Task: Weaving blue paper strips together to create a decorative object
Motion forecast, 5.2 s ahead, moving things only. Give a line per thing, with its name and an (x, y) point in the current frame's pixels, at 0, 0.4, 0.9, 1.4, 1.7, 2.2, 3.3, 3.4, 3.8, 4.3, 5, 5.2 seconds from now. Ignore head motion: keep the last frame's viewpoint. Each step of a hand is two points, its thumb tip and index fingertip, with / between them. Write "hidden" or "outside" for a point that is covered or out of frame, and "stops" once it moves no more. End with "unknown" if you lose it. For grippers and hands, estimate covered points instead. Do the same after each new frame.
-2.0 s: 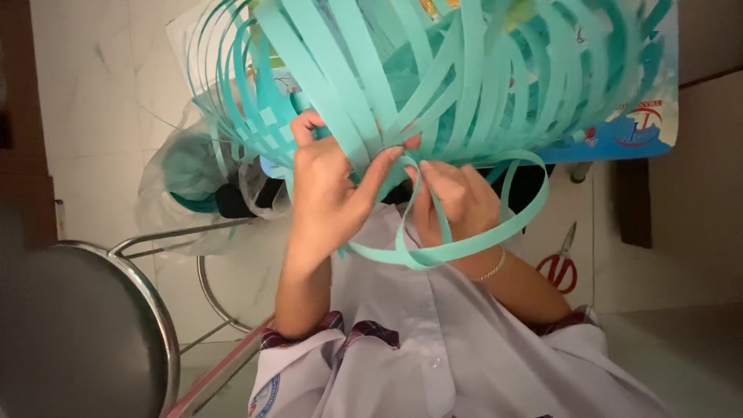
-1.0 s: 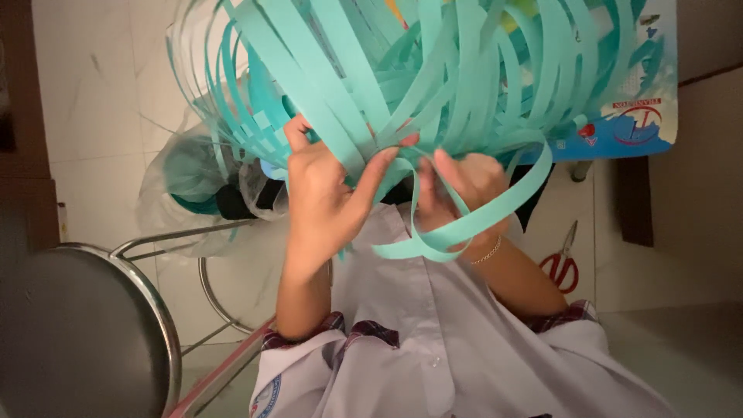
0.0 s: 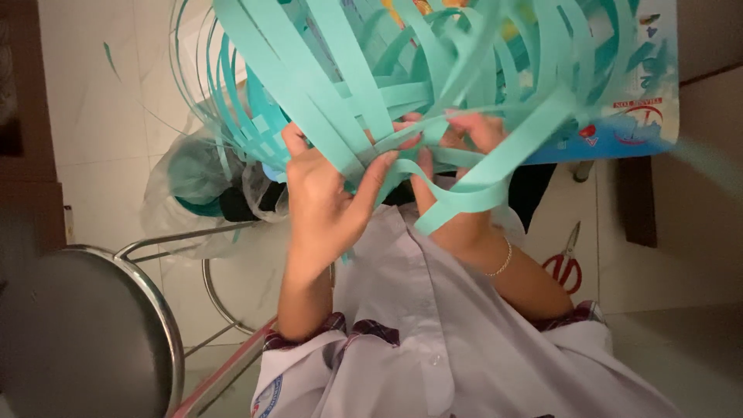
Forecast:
turquoise woven strip basket: (418, 87) (413, 88) (407, 90) (399, 88) (388, 92) (391, 95) (402, 89) (407, 88) (404, 91) (402, 95) (390, 96) (388, 97)
left hand: (388, 150)/(409, 137) (385, 152)/(381, 158) (386, 159)/(398, 145) (363, 144)/(384, 142) (361, 143)/(350, 167) (354, 144)/(369, 145) (361, 138)/(373, 146) (361, 141)/(386, 137) (358, 148)/(358, 122) (366, 154)/(378, 112) (348, 154)/(349, 139) (349, 155)/(333, 157)
right hand: (429, 152)/(431, 135) (407, 138)/(432, 88) (396, 156)/(395, 134) (491, 148)/(475, 154) (596, 98)/(604, 22) (531, 143)/(518, 140) (588, 177)/(541, 180) (484, 177)/(468, 175) (456, 141)/(449, 138) (454, 127)/(453, 131) (462, 98)/(479, 132) (427, 168)/(434, 154)

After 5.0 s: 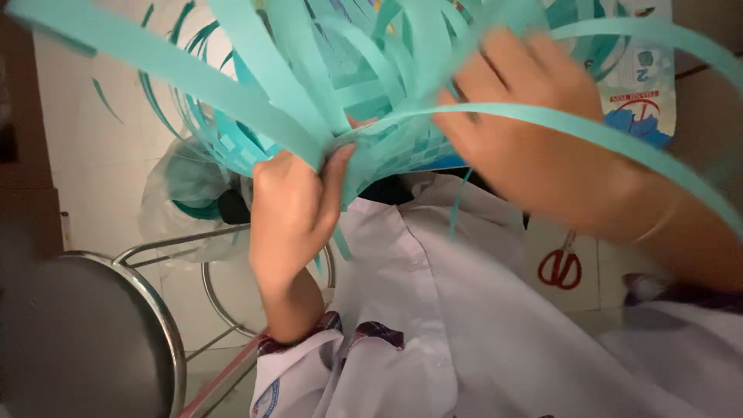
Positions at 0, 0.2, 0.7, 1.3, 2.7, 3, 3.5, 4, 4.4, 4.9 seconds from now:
turquoise woven strip basket: (389, 93) (388, 94) (395, 94) (391, 92) (398, 94) (394, 97) (397, 98) (398, 97) stops
left hand: (347, 152)/(348, 136) (348, 153)/(333, 155) (363, 157)/(372, 128) (346, 147)/(343, 130) (353, 151)/(341, 170) (341, 142)/(346, 153) (333, 130)/(322, 122) (344, 126)/(331, 119) (357, 124)/(331, 169) (351, 135)/(336, 161)
right hand: (461, 93)/(479, 128) (427, 165)/(434, 151) (427, 122)/(450, 124) (462, 127)/(447, 132) (459, 126)/(464, 107) (457, 131)/(460, 124) (452, 133)/(450, 146) (456, 140)/(451, 148) (458, 146)/(462, 157) (387, 192)/(381, 164)

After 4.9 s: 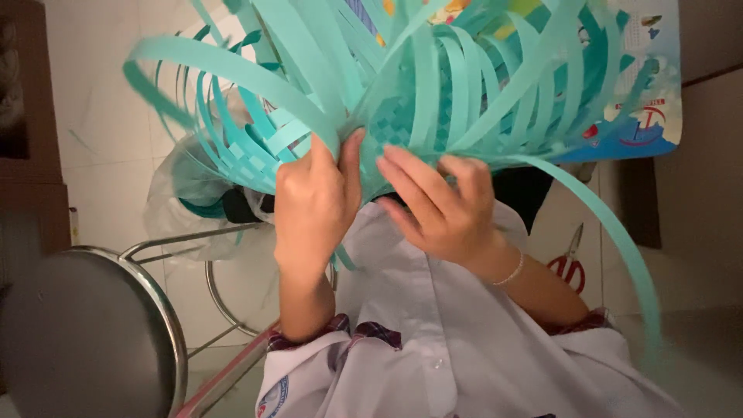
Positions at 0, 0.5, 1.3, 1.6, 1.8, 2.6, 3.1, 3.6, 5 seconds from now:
turquoise woven strip basket: (406, 102) (412, 103) (423, 118) stops
left hand: (354, 138)/(339, 163) (377, 151)/(364, 148) (399, 168)/(387, 137) (392, 179)/(390, 176) (373, 175)/(389, 136) (391, 187)/(385, 176) (344, 177)/(359, 138) (380, 207)/(363, 173) (412, 182)/(386, 205)
right hand: (389, 195)/(383, 167) (389, 183)/(398, 176) (399, 214)/(430, 211) (406, 211)/(427, 209) (402, 207)/(429, 209) (404, 196)/(409, 187) (407, 195)/(420, 191) (408, 200)/(425, 195) (437, 187)/(430, 138)

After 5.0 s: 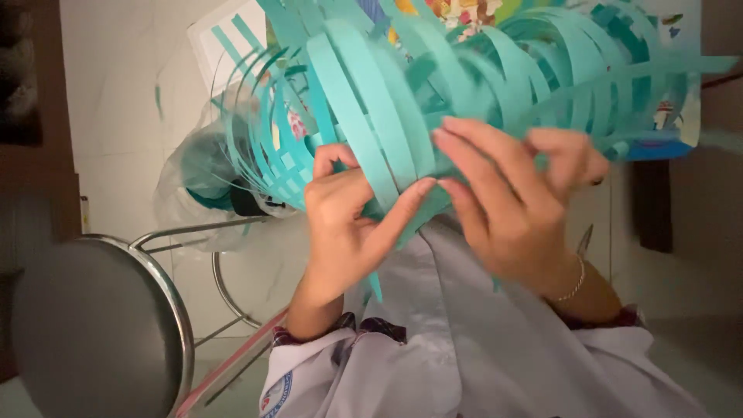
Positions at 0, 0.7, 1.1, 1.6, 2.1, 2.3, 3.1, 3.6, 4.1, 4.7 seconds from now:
turquoise woven strip basket: (441, 118) (442, 119) (443, 120) (446, 123) (453, 123) (449, 124) (436, 126) (431, 131) (429, 131) (429, 138)
left hand: (425, 180)/(398, 203) (419, 183)/(404, 179) (412, 177)/(402, 173) (412, 174)/(404, 173) (417, 178)/(411, 177) (412, 175)/(404, 179) (405, 183)/(406, 187) (413, 182)/(402, 189) (398, 180)/(383, 183) (409, 194)/(391, 199)
right hand: (451, 187)/(445, 137) (434, 182)/(445, 155) (456, 162)/(458, 175) (458, 172)/(447, 188) (466, 160)/(457, 184) (443, 176)/(440, 186) (428, 189)/(440, 206) (440, 191)/(464, 187) (415, 183)/(428, 193) (419, 210)/(429, 206)

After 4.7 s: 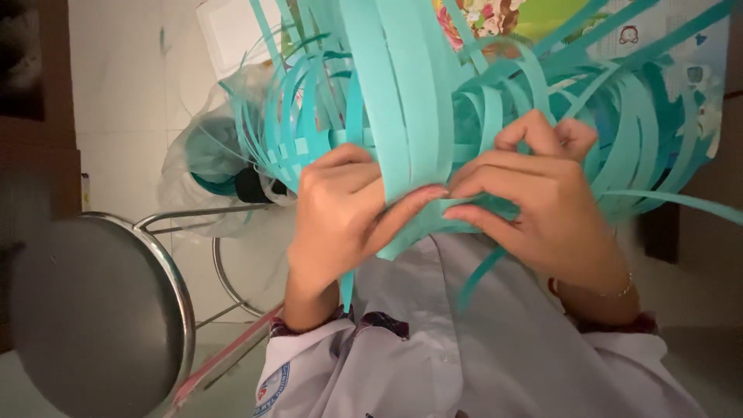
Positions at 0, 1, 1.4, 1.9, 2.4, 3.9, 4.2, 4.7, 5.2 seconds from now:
turquoise woven strip basket: (459, 134) (465, 134) (462, 134) (440, 133) (427, 133) (426, 142) (436, 144) (465, 138) (477, 129)
left hand: (437, 190)/(415, 194) (443, 194)/(415, 190) (432, 184)/(384, 200) (449, 206)/(408, 198) (462, 198)/(439, 185) (356, 193)/(357, 154) (388, 193)/(377, 168) (448, 226)/(459, 199) (415, 184)/(425, 203)
right hand: (442, 207)/(452, 203) (443, 223)/(463, 202) (437, 218)/(459, 200) (461, 226)/(468, 213) (451, 220)/(457, 192) (444, 220)/(445, 213) (466, 236)/(460, 234) (481, 245)/(475, 240) (483, 225)/(493, 218)

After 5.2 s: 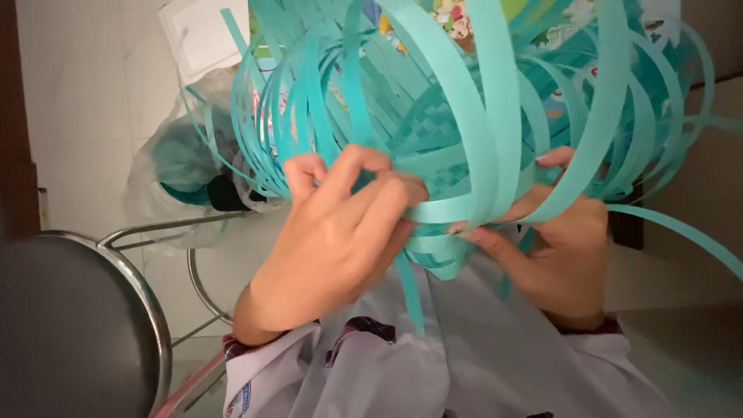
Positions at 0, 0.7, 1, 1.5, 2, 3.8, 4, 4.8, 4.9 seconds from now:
turquoise woven strip basket: (453, 134) (456, 130) (459, 129) (447, 138) (470, 133) (468, 135) (471, 131) (480, 135) (479, 135)
left hand: (394, 192)/(405, 211) (416, 213)/(413, 198) (428, 210)/(426, 199) (430, 227)/(412, 221) (429, 235)/(409, 216) (368, 387)/(384, 376) (428, 236)/(449, 210) (475, 192)/(480, 173) (477, 201)/(485, 198)
right hand: (463, 229)/(473, 221) (466, 210)/(476, 200) (462, 214)/(470, 201) (462, 227)/(470, 218) (464, 215)/(474, 208) (493, 217)/(498, 215) (489, 217)/(497, 210) (489, 211)/(498, 207) (491, 211)/(495, 202)

